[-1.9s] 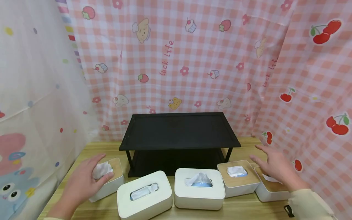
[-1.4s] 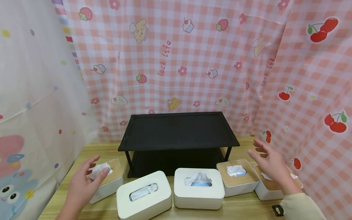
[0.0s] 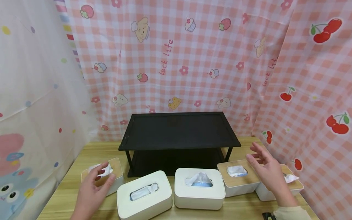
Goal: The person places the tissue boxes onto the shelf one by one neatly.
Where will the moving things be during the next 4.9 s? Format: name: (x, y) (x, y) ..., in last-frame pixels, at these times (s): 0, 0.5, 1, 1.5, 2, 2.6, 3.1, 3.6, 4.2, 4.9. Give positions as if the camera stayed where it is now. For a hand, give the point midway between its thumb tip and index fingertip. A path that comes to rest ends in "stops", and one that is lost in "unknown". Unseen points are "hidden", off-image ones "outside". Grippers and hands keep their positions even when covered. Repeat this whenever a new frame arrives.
left hand: (114, 166) (118, 168) (120, 171) (119, 172) (119, 175) (119, 178) (119, 181) (118, 182) (119, 183) (120, 187)
right hand: (245, 147) (241, 149) (235, 152) (229, 155) (225, 158) (218, 162) (213, 164) (206, 167) (198, 171) (188, 177)

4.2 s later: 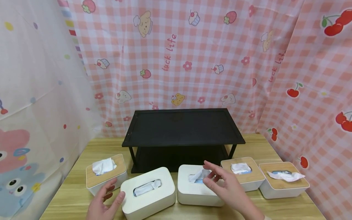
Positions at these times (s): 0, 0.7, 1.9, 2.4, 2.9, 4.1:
left hand: (123, 179) (124, 183) (125, 186) (125, 189) (126, 192) (128, 195)
right hand: (202, 168) (191, 174) (180, 180) (174, 184) (167, 187) (158, 189)

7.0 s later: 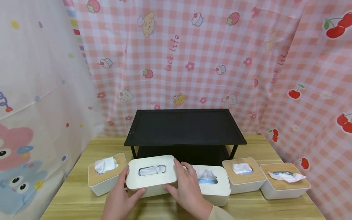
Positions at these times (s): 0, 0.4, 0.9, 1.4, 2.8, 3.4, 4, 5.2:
white tissue box with white lid: (152, 175) (155, 168) (156, 167) (156, 165) (157, 160) (157, 158) stops
left hand: (138, 174) (142, 164) (142, 163) (142, 162) (143, 159) (143, 156) (144, 154) (145, 153)
right hand: (169, 170) (170, 164) (172, 163) (172, 162) (173, 156) (171, 155) stops

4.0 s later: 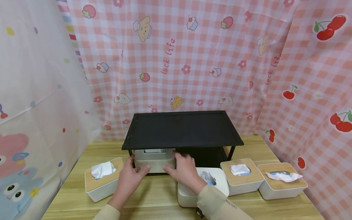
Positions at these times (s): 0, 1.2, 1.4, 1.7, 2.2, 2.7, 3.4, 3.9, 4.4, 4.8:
white tissue box with white lid: (203, 187) (203, 187) (203, 187) (203, 187) (203, 187) (203, 187) (203, 187) (203, 187) (200, 185) (197, 183)
left hand: (142, 157) (143, 157) (143, 157) (143, 160) (150, 173) (163, 184) (171, 190) (179, 193) stops
right hand: (168, 156) (168, 156) (169, 155) (171, 156) (192, 162) (217, 177) (218, 182) (219, 182) (215, 180) (211, 176)

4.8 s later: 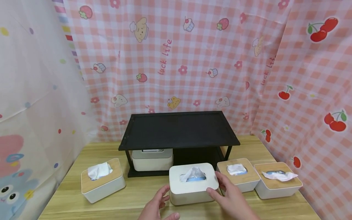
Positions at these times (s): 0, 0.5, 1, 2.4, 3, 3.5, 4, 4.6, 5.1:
left hand: (174, 193) (174, 191) (175, 190) (177, 186) (178, 185) (177, 185) stops

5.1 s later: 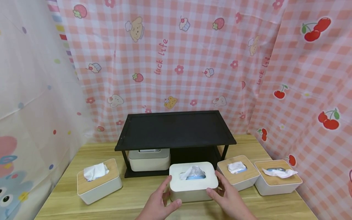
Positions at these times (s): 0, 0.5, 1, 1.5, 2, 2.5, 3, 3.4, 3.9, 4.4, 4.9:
white tissue box with white lid: (194, 182) (194, 182) (193, 181) (194, 182) (196, 177) (194, 172) stops
left hand: (175, 182) (174, 180) (173, 178) (173, 179) (176, 174) (176, 168) (175, 170) (176, 177) stops
right hand: (208, 176) (209, 175) (209, 174) (209, 173) (211, 170) (210, 166) (209, 168) (210, 175) stops

